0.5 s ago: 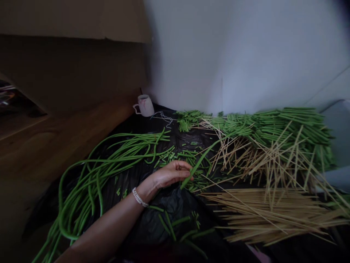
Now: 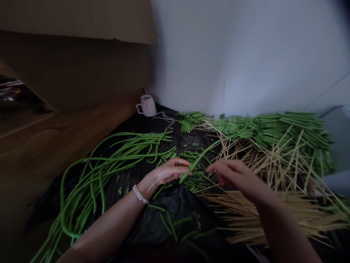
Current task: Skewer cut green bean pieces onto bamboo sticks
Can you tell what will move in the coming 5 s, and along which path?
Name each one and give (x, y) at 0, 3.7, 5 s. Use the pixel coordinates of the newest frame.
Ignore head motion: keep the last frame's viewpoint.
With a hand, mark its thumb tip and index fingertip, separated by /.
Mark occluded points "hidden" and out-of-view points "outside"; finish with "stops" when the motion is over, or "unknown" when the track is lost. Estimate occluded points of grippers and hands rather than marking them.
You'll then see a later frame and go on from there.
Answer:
long green bean: (199, 158) (196, 155) (207, 162)
left hand: (190, 171)/(192, 167) (188, 161)/(188, 162) (193, 165)/(193, 171)
right hand: (209, 165)/(205, 168) (219, 198)/(216, 205) (194, 168)/(196, 169)

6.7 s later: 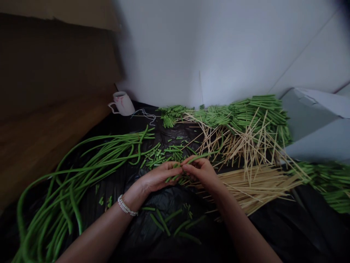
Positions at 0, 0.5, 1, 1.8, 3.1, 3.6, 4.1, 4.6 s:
long green bean: (199, 157) (205, 153) (199, 163) (198, 155) (199, 160) (199, 164) (194, 169) (192, 162)
left hand: (183, 168)/(180, 173) (181, 165)/(180, 167) (177, 158)/(173, 161) (184, 173)/(179, 175) (183, 170)/(182, 170) (178, 159)/(175, 163) (170, 151)/(168, 156) (183, 174)/(180, 176)
right hand: (184, 165)/(183, 165) (190, 159)/(190, 159) (178, 171)/(177, 166) (188, 161)/(186, 161) (188, 162)/(190, 161) (183, 167)/(186, 165) (177, 176)/(179, 176) (183, 166)/(185, 167)

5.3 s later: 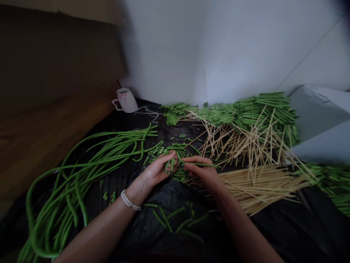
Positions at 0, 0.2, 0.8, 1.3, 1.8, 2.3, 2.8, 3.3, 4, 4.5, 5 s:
long green bean: (197, 164) (197, 163) (195, 165) (196, 157) (189, 162) (189, 165) (185, 163) (183, 164) hidden hidden hidden
short curved green bean: (142, 144) (142, 144) (142, 144) (142, 144) (142, 144) (142, 144) (142, 144) (142, 144) (142, 144) (144, 142) (188, 153)
left hand: (177, 154)/(175, 158) (177, 154)/(174, 161) (186, 167)/(183, 171) (185, 163)/(183, 164) (181, 155)/(179, 158) (186, 162)/(184, 164) (187, 167)/(185, 167) (188, 165)/(187, 166) (169, 147)/(172, 146) (146, 145)/(144, 138) (177, 160)/(183, 153)
right hand: (184, 165)/(182, 161) (188, 166)/(186, 164) (187, 170)/(188, 170) (191, 160)/(189, 157) (183, 165)/(183, 162) (182, 171)/(184, 168) (188, 162)/(185, 164) (188, 164)/(187, 173) (194, 156)/(190, 156) (195, 159)/(190, 156) (192, 160)/(186, 154)

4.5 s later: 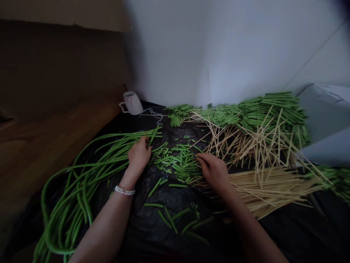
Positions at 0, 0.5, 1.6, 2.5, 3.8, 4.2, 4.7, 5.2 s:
short curved green bean: (150, 142) (193, 154) (209, 155) (207, 161) (198, 158) (197, 174) (193, 161) (192, 161)
left hand: (151, 146)/(149, 139) (182, 161)/(188, 154) (192, 167)/(190, 168) (184, 157)/(186, 160) (185, 162)/(184, 165) (183, 158)/(180, 161) (185, 158)/(184, 161) (189, 170)/(189, 173)
right hand: (199, 159)/(195, 157) (196, 161)/(191, 155) (198, 157)/(195, 156) (189, 164)/(186, 160) (192, 161)/(192, 159) (188, 168)/(182, 163) (184, 167)/(183, 164) (190, 166)/(187, 165)

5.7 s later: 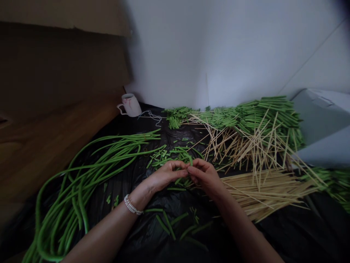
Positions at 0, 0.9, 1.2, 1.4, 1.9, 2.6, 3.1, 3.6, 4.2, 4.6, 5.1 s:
short curved green bean: (190, 162) (183, 164) hidden hidden hidden hidden hidden hidden hidden hidden hidden
very long green bean: (112, 161) (112, 161) (112, 161) (112, 161) (107, 161) (115, 161) (142, 132) (143, 135) (143, 140) (152, 142) (176, 140)
left hand: (189, 173)/(189, 173) (171, 150)/(183, 152) (172, 150)/(179, 152) (159, 149)/(162, 145) (152, 147)/(154, 143) (184, 169)/(189, 158) (159, 144)/(151, 127) (186, 163)/(187, 169) (188, 182)/(188, 184) (184, 164)/(183, 167) (174, 151)/(174, 154)
right hand: (188, 169)/(189, 169) (183, 171)/(181, 168) (188, 167)/(184, 164) (189, 166)/(184, 166) (189, 167)/(184, 166) (193, 165)/(189, 162) (214, 151)/(216, 152) (191, 167)/(189, 162) (197, 162)/(197, 161) (196, 164)/(200, 162) (191, 167)/(192, 167)

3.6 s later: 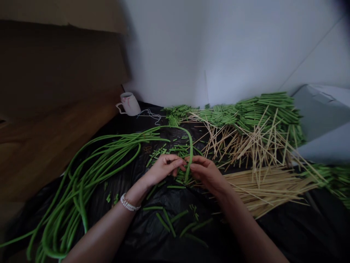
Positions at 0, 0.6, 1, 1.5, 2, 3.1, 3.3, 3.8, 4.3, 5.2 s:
very long green bean: (141, 134) (141, 139) (151, 140) (174, 138) (181, 138) (192, 139) (194, 139) (201, 139) (207, 146) (209, 150)
left hand: (185, 161)/(186, 168) (188, 180)/(188, 182) (183, 163)/(182, 165) (173, 149)/(173, 152) (186, 171)/(184, 176) (174, 152)/(176, 157) (184, 166)/(185, 175) (181, 159)/(178, 162) (178, 153)/(173, 159) (182, 159)/(181, 168)
right hand: (191, 165)/(189, 161) (196, 160)/(196, 159) (195, 162)/(199, 160) (190, 165)/(191, 165) (185, 171)/(187, 168) (191, 166)/(188, 167) (187, 170)/(185, 168) (195, 160)/(194, 158) (186, 166)/(184, 160) (186, 169)/(183, 168)

